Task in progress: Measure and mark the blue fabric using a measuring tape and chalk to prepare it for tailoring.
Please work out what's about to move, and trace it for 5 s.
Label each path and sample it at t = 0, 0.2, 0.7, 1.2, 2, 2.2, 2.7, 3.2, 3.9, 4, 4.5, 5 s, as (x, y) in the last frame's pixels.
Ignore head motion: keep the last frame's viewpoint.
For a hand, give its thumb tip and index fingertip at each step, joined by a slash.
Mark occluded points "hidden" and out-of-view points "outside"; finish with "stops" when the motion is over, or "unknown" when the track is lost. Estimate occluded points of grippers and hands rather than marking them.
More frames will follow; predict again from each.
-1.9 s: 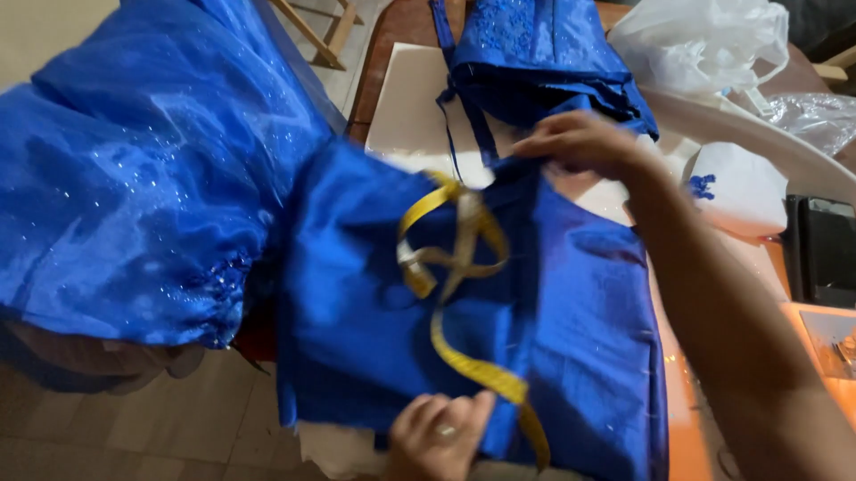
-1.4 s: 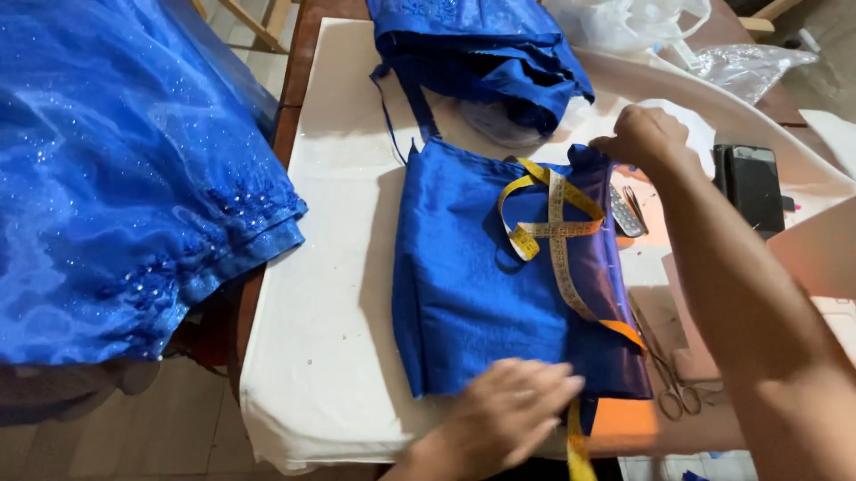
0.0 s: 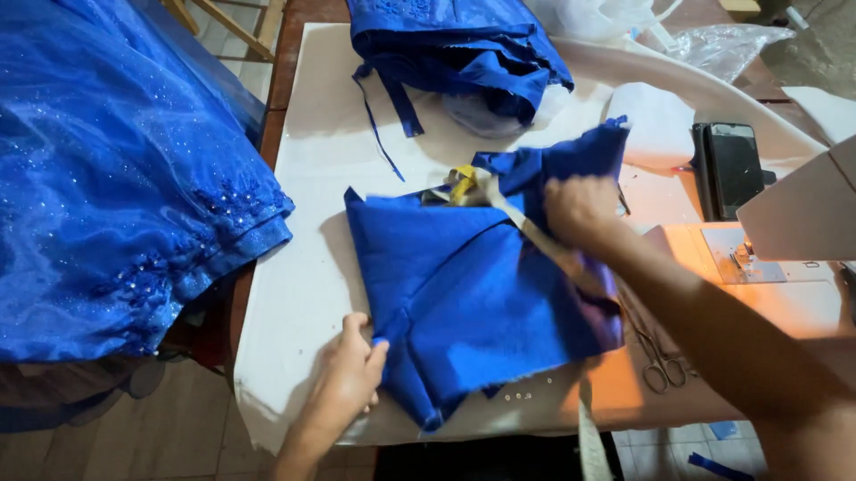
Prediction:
blue satin fabric piece: (484, 281) (489, 289) (471, 264) (461, 258) (468, 267) (469, 265) (472, 270) (485, 274) (473, 273) stops
yellow measuring tape: (522, 224) (528, 226) (518, 223) (518, 223) (518, 223) (518, 223) (518, 223) (518, 223) (518, 223) (518, 223) (452, 176) (520, 221)
left hand: (378, 331)/(362, 318) (365, 284)/(339, 278) (338, 191)/(334, 209) (383, 280)/(374, 269) (433, 444)/(389, 322) (434, 432)/(386, 320) (419, 415)/(373, 329) (452, 332)/(408, 283) (430, 314)/(392, 268) (429, 339)/(389, 289) (441, 432)/(410, 367) (452, 424)/(439, 380)
right hand: (562, 197)/(565, 197) (550, 194)/(560, 192) (406, 405)/(394, 339) (424, 341)/(427, 328) (399, 350)/(403, 339) (396, 381)/(382, 334) (406, 396)/(420, 318) (414, 394)/(425, 319) (419, 413)/(432, 307) (430, 422)/(436, 305) (437, 209)/(436, 191) (454, 167)/(444, 170)

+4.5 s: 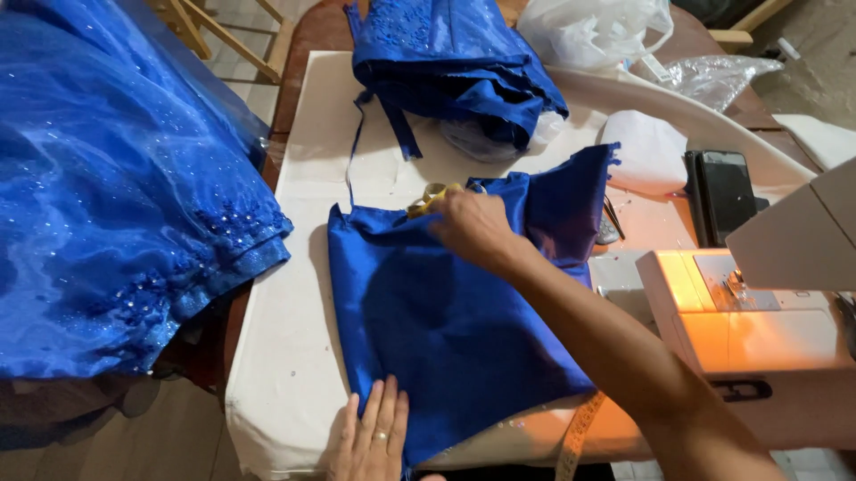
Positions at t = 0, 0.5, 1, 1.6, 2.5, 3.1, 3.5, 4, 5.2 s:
yellow measuring tape: (448, 200) (512, 247) (488, 345) (553, 344) (549, 298) (547, 306) (532, 306) (513, 306) (499, 322)
left hand: (435, 460)/(403, 392) (443, 452)/(431, 407) (445, 359)/(466, 355) (410, 280)/(419, 274) (559, 278)/(572, 281) (352, 324)/(326, 311) (368, 357)/(329, 328) (358, 366)/(368, 343) (408, 465)/(388, 426)
right hand: (433, 233)/(432, 215) (447, 196)/(437, 198) (521, 458)/(529, 448) (769, 439)/(741, 428) (559, 369)/(549, 334) (705, 324)/(714, 338) (434, 402)/(455, 400) (399, 392)/(417, 388) (411, 437)/(415, 434)

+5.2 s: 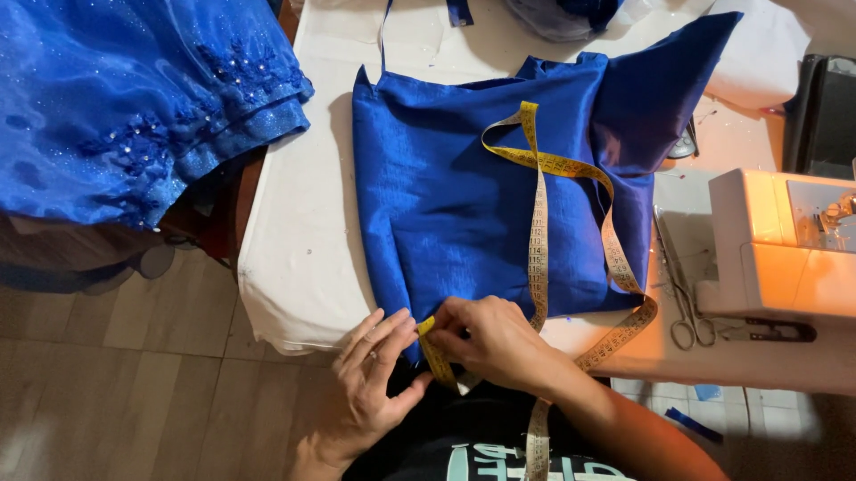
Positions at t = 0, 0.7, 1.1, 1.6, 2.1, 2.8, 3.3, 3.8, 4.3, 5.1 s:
left hand: (428, 363)/(413, 323) (426, 354)/(419, 351) (423, 353)/(419, 354) (420, 353)/(418, 352) (421, 352)/(418, 351) (423, 354)/(427, 349) stops
right hand: (432, 337)/(436, 335) (439, 334)/(446, 336) (437, 339)/(446, 344) (440, 340)/(449, 344) (437, 344)/(448, 352) (455, 350)/(458, 336) (428, 329)/(428, 323) (430, 332)/(429, 330) (424, 338)/(422, 332) (421, 339)/(424, 335)

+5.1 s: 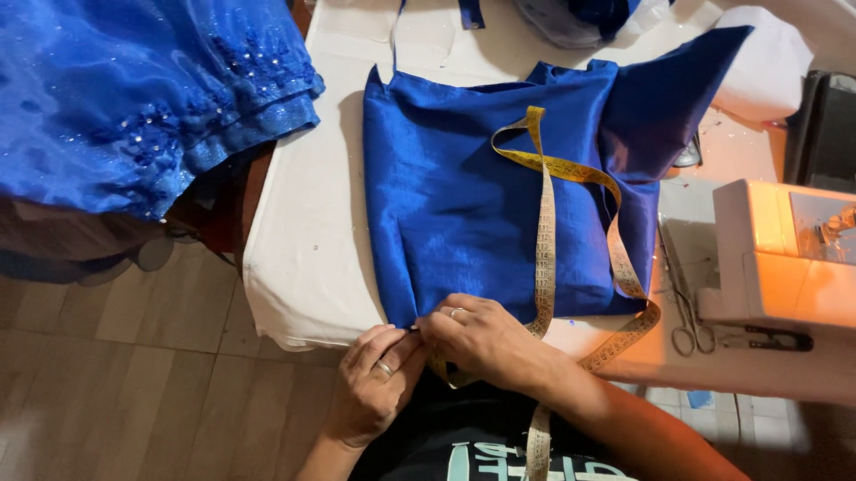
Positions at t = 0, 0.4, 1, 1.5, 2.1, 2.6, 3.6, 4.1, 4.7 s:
small white tailor's chalk: (415, 326) (479, 295) (452, 315) hidden hidden hidden hidden hidden (417, 271)
left hand: (422, 355)/(429, 342) (429, 353)/(426, 348) (398, 349)/(405, 339) (386, 329)/(395, 315) (397, 328)/(415, 320) (416, 326)/(410, 308) (410, 330)/(420, 321) (415, 326)/(416, 313) (401, 335)/(419, 315)
right hand: (427, 337)/(429, 333) (486, 304)/(485, 276) (456, 309)/(433, 305) (443, 352)/(427, 327) (475, 359)/(426, 346) (476, 363)/(431, 347) (475, 372)/(423, 348) (461, 305)/(432, 290) (429, 273)/(418, 268)

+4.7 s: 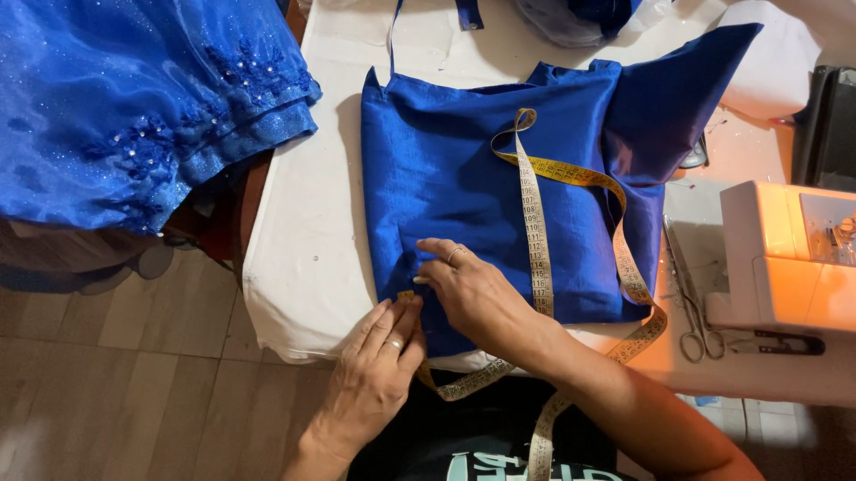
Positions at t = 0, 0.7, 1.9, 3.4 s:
left hand: (406, 346)/(424, 325) (414, 344)/(422, 330) (415, 347)/(421, 330) (406, 280)/(390, 261)
right hand: (434, 281)/(422, 276) (424, 294)/(413, 283) (412, 302)/(397, 288) (445, 302)/(428, 296)

